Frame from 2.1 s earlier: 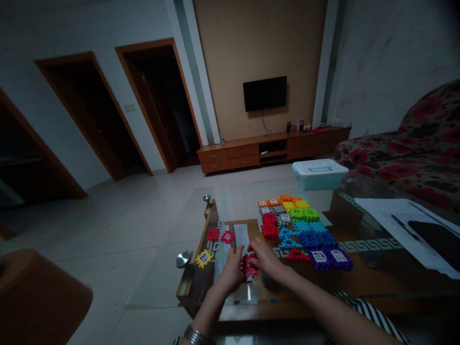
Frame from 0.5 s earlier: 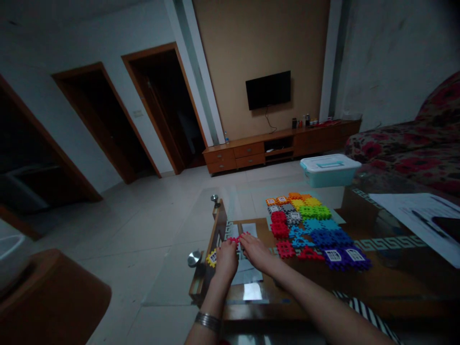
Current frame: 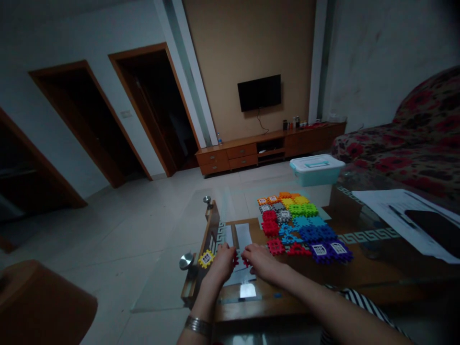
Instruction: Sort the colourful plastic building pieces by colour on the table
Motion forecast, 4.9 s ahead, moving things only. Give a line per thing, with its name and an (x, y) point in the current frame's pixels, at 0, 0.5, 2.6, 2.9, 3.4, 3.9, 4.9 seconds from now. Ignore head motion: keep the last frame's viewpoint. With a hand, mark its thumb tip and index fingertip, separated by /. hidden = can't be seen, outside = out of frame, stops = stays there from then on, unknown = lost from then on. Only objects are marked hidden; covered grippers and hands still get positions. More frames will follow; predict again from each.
yellow window piece: (206, 259) (206, 259) (211, 259) (234, 260) (288, 255) (281, 247) (283, 261)
red square building piece: (246, 259) (254, 270) hidden hidden hidden hidden hidden
left hand: (228, 262)/(236, 258) (230, 277)/(235, 259) (209, 263)/(208, 256) (233, 256)/(228, 254) (288, 253)/(277, 251) (283, 247)/(273, 247) unknown
right hand: (252, 268)/(246, 263) (264, 280)/(254, 262) (270, 284)/(266, 283) (272, 281)/(267, 280) (292, 233)/(282, 232) (283, 242)/(273, 237) (281, 256)/(275, 254)

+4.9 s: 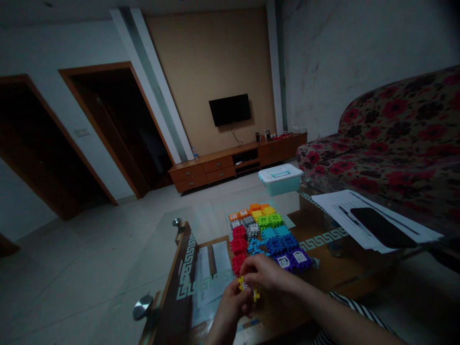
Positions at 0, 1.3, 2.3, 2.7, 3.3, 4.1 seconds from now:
yellow window piece: (248, 287) (265, 286) stops
right hand: (246, 282)/(240, 280) (260, 237)/(256, 233) (256, 235)/(253, 234) (256, 232)/(254, 234) (259, 231)/(256, 233) (252, 236)/(251, 231)

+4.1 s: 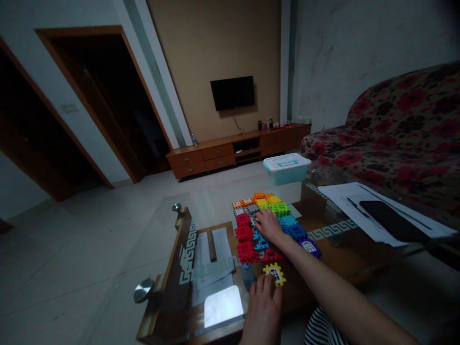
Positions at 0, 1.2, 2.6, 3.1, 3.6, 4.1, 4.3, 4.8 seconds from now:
right hand: (257, 224)/(256, 219) (257, 224)/(253, 219) (232, 243)/(231, 238) (235, 240)/(235, 234) (232, 240)/(235, 231) (234, 239)/(234, 233) (235, 238)/(234, 234) (235, 225)/(233, 227)

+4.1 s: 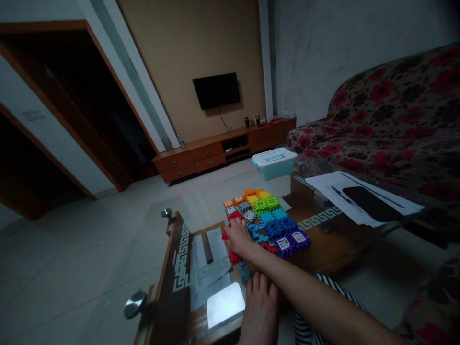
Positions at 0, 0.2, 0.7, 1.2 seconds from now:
left hand: (272, 299)/(275, 279) (272, 298)/(276, 276) (268, 298)/(275, 278) (231, 273)/(233, 251)
right hand: (227, 239)/(226, 233) (228, 238)/(226, 235) (227, 226)/(225, 227) (240, 229)/(238, 232)

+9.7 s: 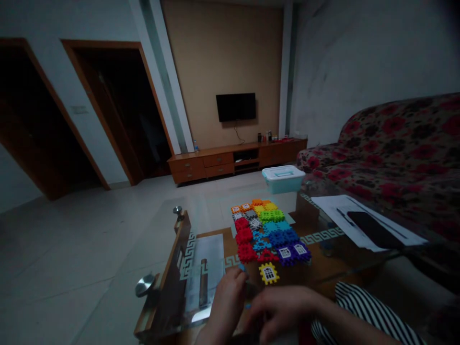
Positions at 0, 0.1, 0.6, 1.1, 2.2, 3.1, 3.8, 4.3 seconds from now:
purple square-window piece: (285, 253) (285, 253) (285, 253) (285, 253) (254, 269) (248, 255) hidden hidden
purple arched-window piece: (300, 249) (300, 249) (300, 249) (300, 249) (274, 254) (263, 241) hidden hidden
left hand: (241, 286)/(250, 285) (245, 280)/(253, 279) (270, 268)/(276, 259) unknown
right hand: outside/(249, 336) (273, 277)/(264, 267) (286, 205)/(285, 203) (253, 214)/(250, 212) (300, 274)/(285, 235) (266, 256)/(256, 232) (253, 259)/(244, 237) (225, 253)/(216, 239)

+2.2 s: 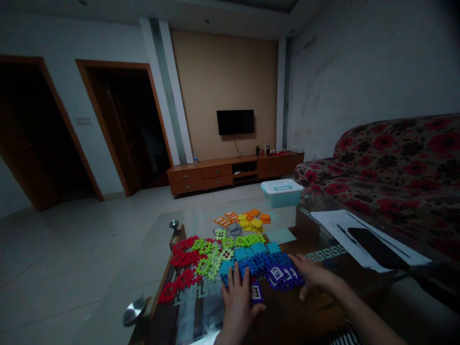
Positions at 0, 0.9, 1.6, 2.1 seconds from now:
purple square-window piece: (256, 292) (249, 276) hidden hidden
purple arched-window piece: (277, 275) (266, 260) hidden hidden
left hand: (255, 306)/(246, 269) (248, 291)/(240, 263) (233, 289)/(231, 276) (206, 277)/(207, 273)
right hand: (305, 298)/(288, 253) (268, 277)/(257, 249) (255, 281)/(245, 255) (225, 273)/(216, 256)

